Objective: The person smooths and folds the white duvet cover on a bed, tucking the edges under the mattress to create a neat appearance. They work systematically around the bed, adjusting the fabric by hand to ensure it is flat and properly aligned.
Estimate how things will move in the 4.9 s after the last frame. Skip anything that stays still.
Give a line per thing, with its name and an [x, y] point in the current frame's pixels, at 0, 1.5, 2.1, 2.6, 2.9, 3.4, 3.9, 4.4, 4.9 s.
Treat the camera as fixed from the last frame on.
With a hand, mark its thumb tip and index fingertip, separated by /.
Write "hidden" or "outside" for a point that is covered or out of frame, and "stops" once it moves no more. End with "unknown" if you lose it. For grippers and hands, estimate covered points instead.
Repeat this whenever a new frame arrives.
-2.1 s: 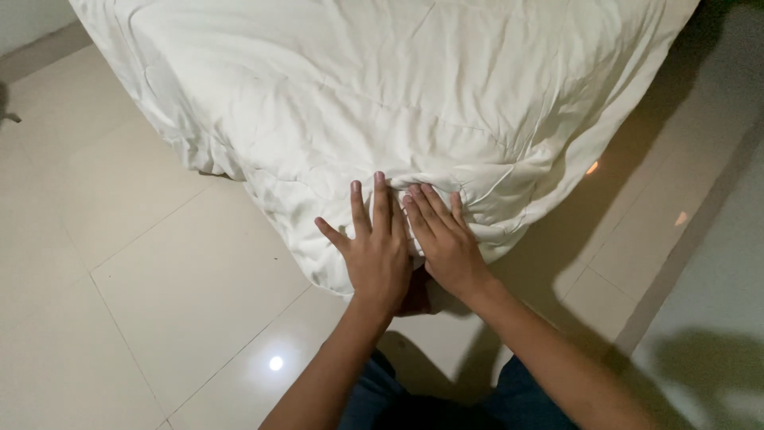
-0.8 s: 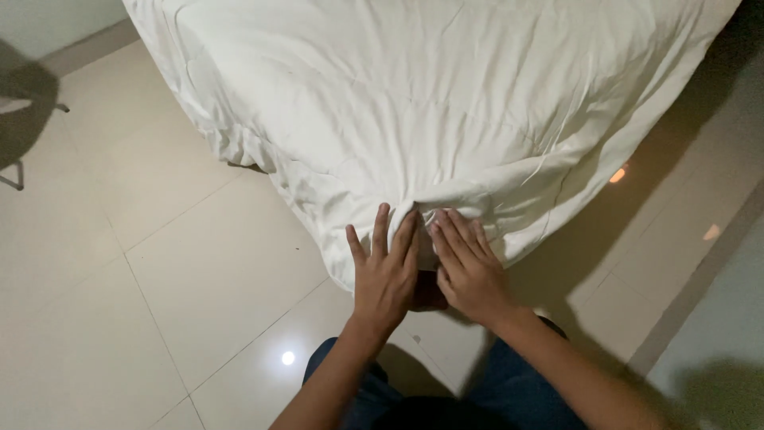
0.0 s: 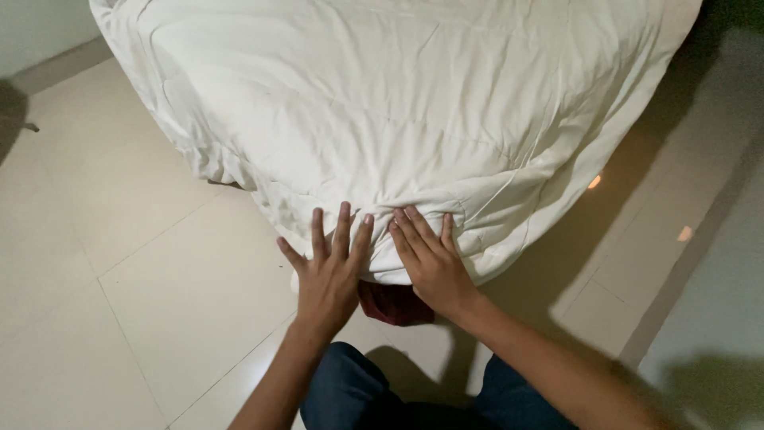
white duvet: [388, 107] [358, 108] [361, 106] [364, 101] [367, 96] [367, 97] [362, 104] [366, 109] [362, 112]
left hand: [350, 259]/[366, 216] [370, 219]/[372, 188] [367, 266]/[375, 237] [361, 198]/[365, 165] [379, 230]/[389, 182] [394, 210]/[396, 181] [377, 195]/[393, 154] [403, 210]/[403, 167] [406, 253]/[398, 192]
right hand: [413, 256]/[394, 223] [403, 255]/[391, 206] [423, 263]/[401, 235] [422, 229]/[414, 193] [426, 226]/[425, 193] [430, 219]/[415, 200] [427, 201]/[409, 171] [423, 235]/[418, 183] [425, 244]/[419, 192]

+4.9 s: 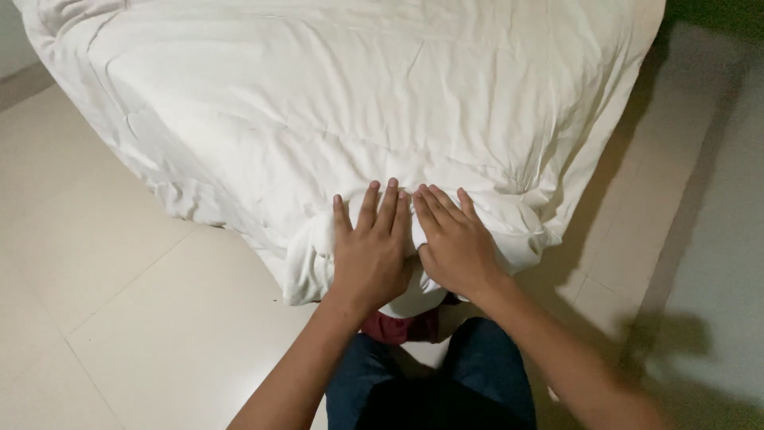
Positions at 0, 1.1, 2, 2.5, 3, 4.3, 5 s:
white duvet: [358, 117] [375, 123] [360, 133] [362, 127] [366, 129] [384, 134] [383, 140]
left hand: [414, 255]/[402, 193] [420, 239]/[418, 220] [405, 237]/[404, 202] [424, 275]/[419, 235] [422, 241]/[417, 205] [442, 306]/[428, 259] [417, 263]/[401, 220]
right hand: [430, 244]/[420, 193] [432, 287]/[422, 240] [459, 253]/[433, 210] [464, 287]/[441, 240] [438, 244]/[437, 206] [451, 302]/[441, 251] [421, 262]/[427, 211]

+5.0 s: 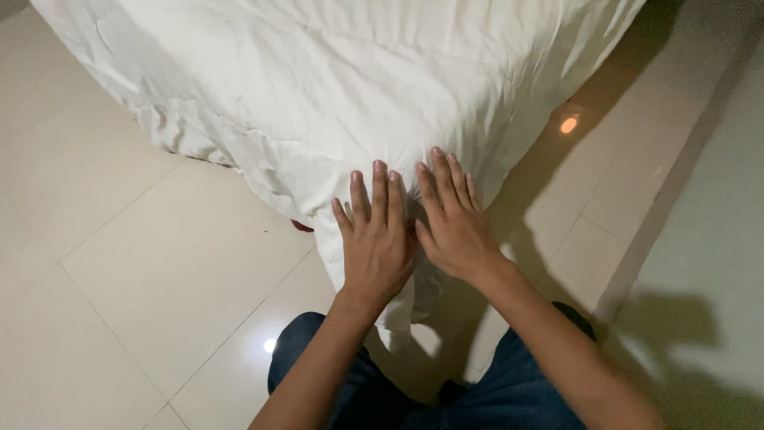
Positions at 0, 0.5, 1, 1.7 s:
white duvet: [364, 81] [357, 75] [350, 34] outside
left hand: [411, 223]/[390, 175] [410, 201]/[394, 153] [412, 186]/[385, 133] [310, 341]/[265, 263]
right hand: [416, 221]/[421, 164] [409, 181]/[416, 131] [411, 168]/[414, 119] [376, 313]/[404, 233]

